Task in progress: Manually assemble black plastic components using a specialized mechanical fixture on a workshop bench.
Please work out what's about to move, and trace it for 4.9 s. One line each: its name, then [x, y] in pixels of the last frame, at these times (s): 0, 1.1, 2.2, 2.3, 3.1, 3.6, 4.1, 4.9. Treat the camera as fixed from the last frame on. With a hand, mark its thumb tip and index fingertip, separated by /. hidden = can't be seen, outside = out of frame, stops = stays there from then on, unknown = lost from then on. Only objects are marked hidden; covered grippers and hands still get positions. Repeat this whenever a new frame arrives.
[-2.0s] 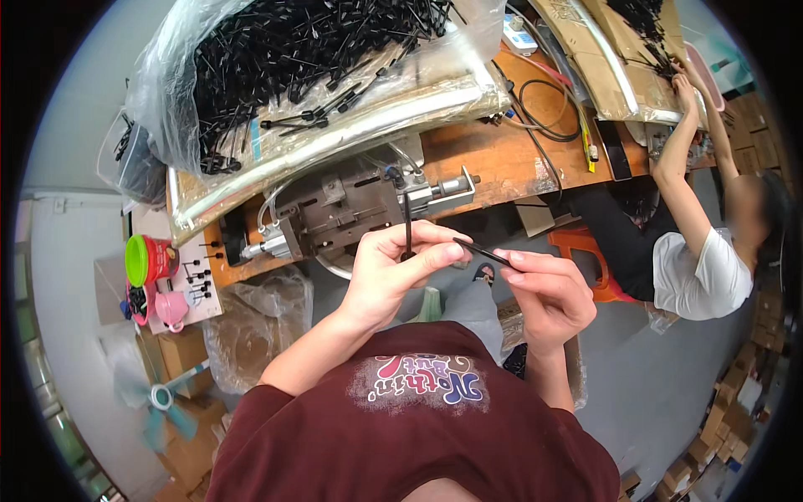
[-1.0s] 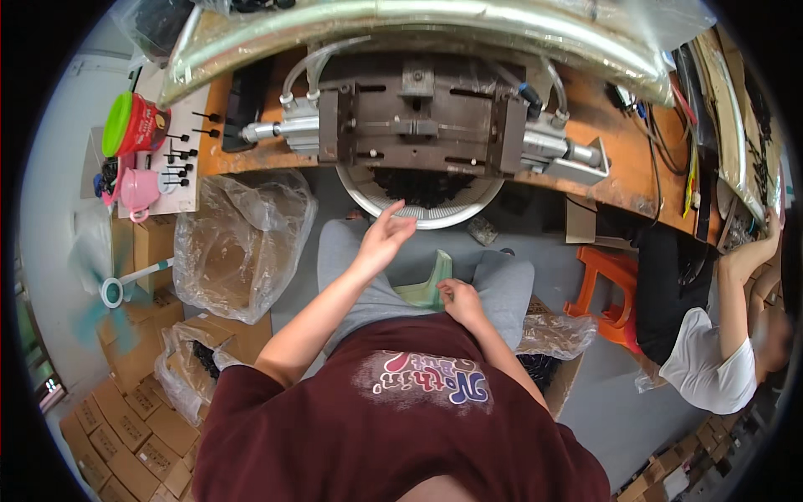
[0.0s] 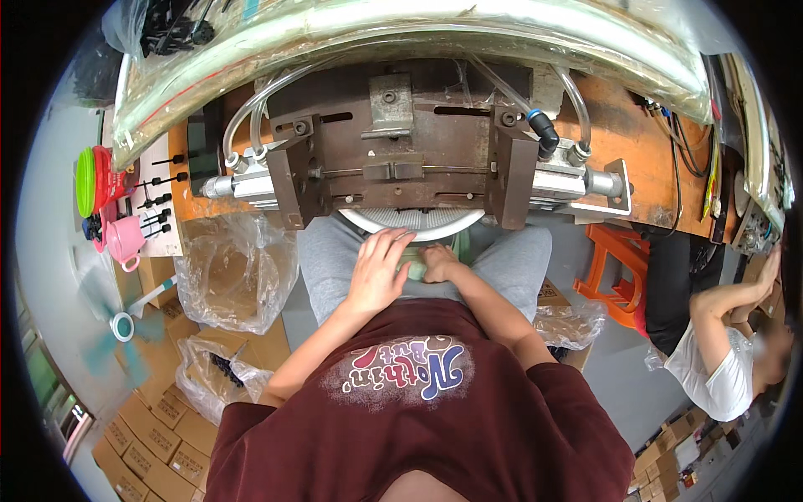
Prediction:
white round plastic basket: [412, 223] [407, 202] [414, 198] [416, 203] [368, 306] stops
left hand: [406, 265]/[412, 233] [397, 239]/[409, 225] [408, 249]/[419, 237] [412, 257]/[423, 245] outside outside [405, 25]/[414, 5] [406, 241]/[398, 219]
right hand: [425, 277]/[421, 257] [440, 273]/[444, 260] [441, 274]/[440, 266] [444, 280]/[442, 271] [424, 460]/[419, 438] [458, 368]/[450, 369] outside outside

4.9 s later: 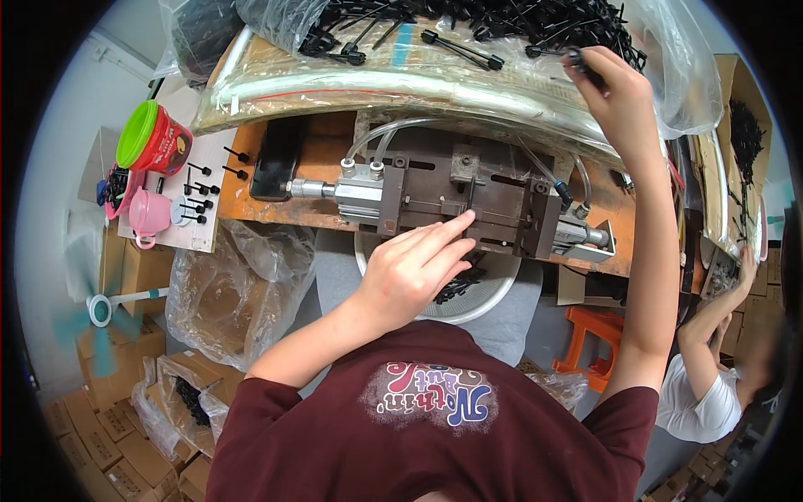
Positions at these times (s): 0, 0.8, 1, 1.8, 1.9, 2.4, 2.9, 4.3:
black plastic applicator stem: [470, 197] [465, 199] [461, 203] [463, 200] [465, 200] [461, 222] hidden hidden
black plastic applicator stem: [580, 63] [593, 172] [567, 211] [565, 246] [558, 247] [514, 235] [463, 202] hidden
black plastic applicator stem: hidden [545, 219] [539, 230] [516, 273] [514, 277] [491, 315] [537, 281] [462, 197]
left hand: [463, 267]/[464, 245] [456, 263]/[457, 247] [461, 261]/[462, 241] [448, 266]/[456, 246] [448, 262]/[458, 243] [484, 304]/[493, 284] [451, 266]/[455, 254] [433, 51]/[437, 42]
right hand: [573, 71]/[574, 59] [567, 179]/[558, 179] [532, 233]/[534, 217] [540, 253]/[538, 230] [540, 255]/[541, 253] [493, 272]/[494, 281] [548, 265]/[551, 246] [456, 259]/[460, 245]

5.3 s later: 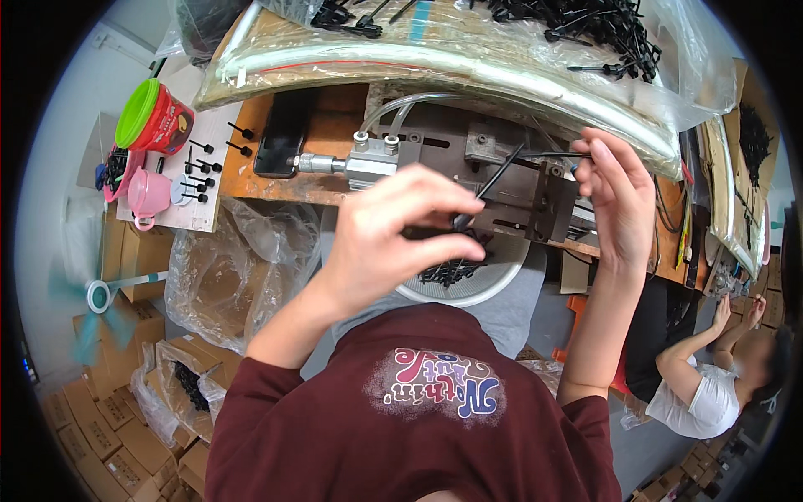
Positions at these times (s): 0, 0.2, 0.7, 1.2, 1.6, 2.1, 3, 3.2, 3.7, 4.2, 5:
black plastic applicator stem: [557, 154] [582, 156] [563, 203] [455, 263] [481, 178] hidden hidden hidden hidden hidden hidden
small bunch of black plastic stems: hidden hidden hidden hidden hidden hidden [562, 51] [572, 75] [545, 204] [558, 235] [530, 241]
black plastic applicator stem: hidden hidden hidden hidden hidden hidden hidden hidden [528, 200] [477, 185] [475, 201]
left hand: [469, 244]/[476, 204] [464, 262]/[469, 239] [463, 242]/[468, 225] [460, 299]/[464, 277] outside outside [521, 82]/[523, 57] [530, 88]/[533, 45] [486, 254]/[499, 220] [462, 247]/[468, 230] [495, 276]/[504, 256]
right hand: [596, 147]/[583, 130] [608, 177]/[598, 149] [545, 247]/[570, 217] [478, 246]/[486, 233] [475, 232]/[478, 228] [615, 68]/[607, 49] [572, 64]/[563, 47] [573, 77]/[563, 56] [537, 199]/[520, 190] [539, 234]/[543, 214] [504, 247]/[507, 232]

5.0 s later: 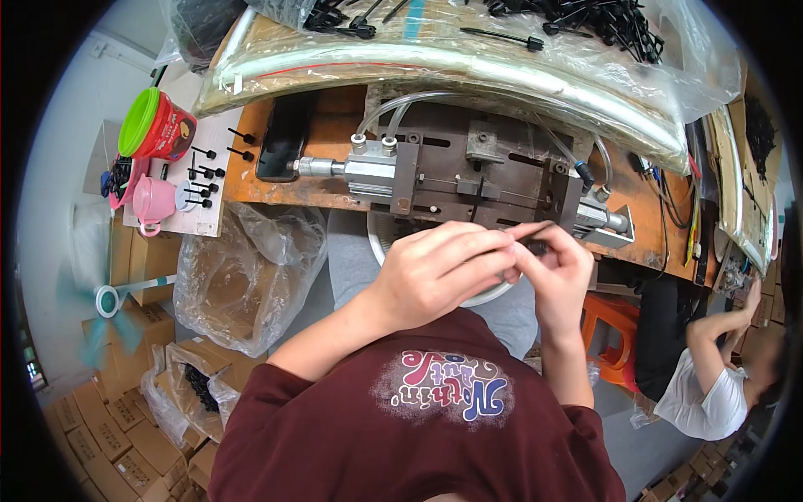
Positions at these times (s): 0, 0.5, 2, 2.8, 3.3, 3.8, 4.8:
small bunch of black plastic stems: [533, 241] [554, 232] hidden hidden hidden hidden hidden
black plastic applicator stem: hidden hidden [476, 255] [358, 233] [205, 200] [236, 158] [226, 168]
black plastic applicator stem: [504, 38] [504, 38] [504, 38] [504, 38] [504, 38] [504, 38] [479, 174]
left hand: [498, 277]/[507, 257] [468, 257]/[472, 238] [473, 274]/[484, 257] [342, 263]/[340, 247] [200, 204]/[195, 200] [239, 162]/[233, 161] [468, 184]/[464, 139]
right hand: [507, 247]/[510, 232] [544, 238]/[544, 209] [500, 249]/[501, 216] unknown

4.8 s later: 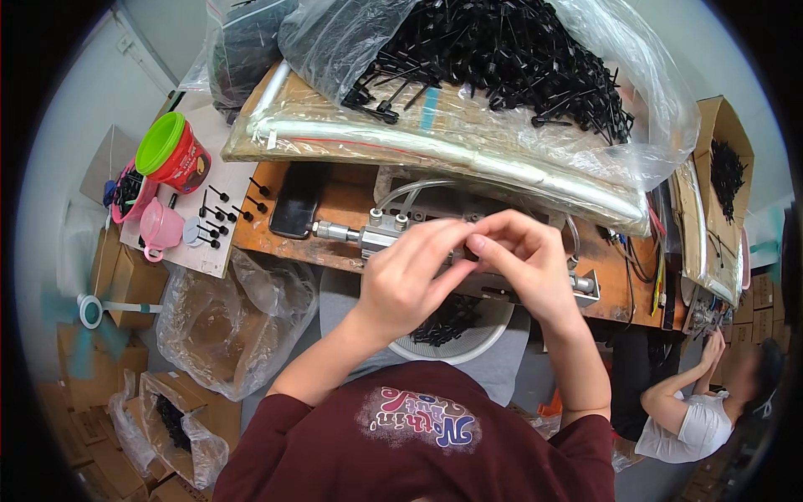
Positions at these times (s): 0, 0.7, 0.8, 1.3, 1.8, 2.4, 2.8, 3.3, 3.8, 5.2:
black plastic applicator stem: [472, 248] [462, 259] [459, 259] [466, 258] [469, 249] hidden hidden hidden hidden hidden
black plastic applicator stem: hidden hidden hidden hidden [548, 109] [502, 245] [466, 254] [469, 248] hidden hidden
small bunch of black plastic stems: hidden hidden hidden hidden hidden hidden [562, 138] [594, 108] [532, 249] [526, 278]
black plastic applicator stem: hidden hidden hidden hidden hidden hidden hidden hidden [486, 248] [468, 273]
left hand: [466, 258]/[468, 224] [452, 325]/[457, 307] [451, 326]/[454, 308] [454, 314]/[458, 300] [457, 306]/[461, 293] [478, 289]/[492, 242] [457, 315]/[461, 299] [457, 307]/[461, 294] [464, 273]/[472, 219] [478, 350]/[491, 324]
right hand: [475, 239]/[470, 235] [590, 102]/[579, 62] [580, 107]/[575, 73] [536, 136]/[544, 113] [553, 121]/[549, 107] [514, 212]/[502, 216] [574, 156]/[556, 121] [577, 105]/[580, 97] [516, 263]/[515, 249] [522, 273]/[521, 268]

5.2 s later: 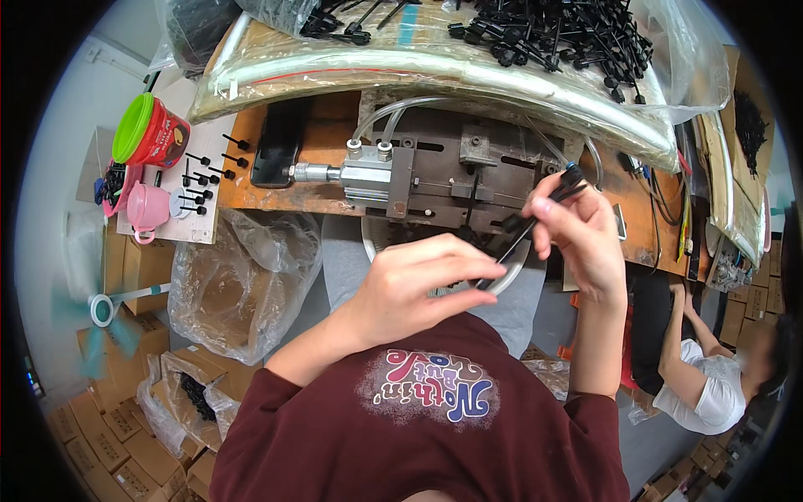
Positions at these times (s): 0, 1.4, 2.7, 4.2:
small bunch of black plastic stems: [542, 211] [566, 202] [579, 221] [516, 236]
black plastic applicator stem: [506, 255] [473, 191] hidden hidden
left hand: [487, 300]/[500, 268] [464, 259]/[466, 238] unknown
right hand: [536, 205]/[535, 199] [572, 208]/[565, 192] [564, 221]/[563, 215] [503, 272]/[514, 252]

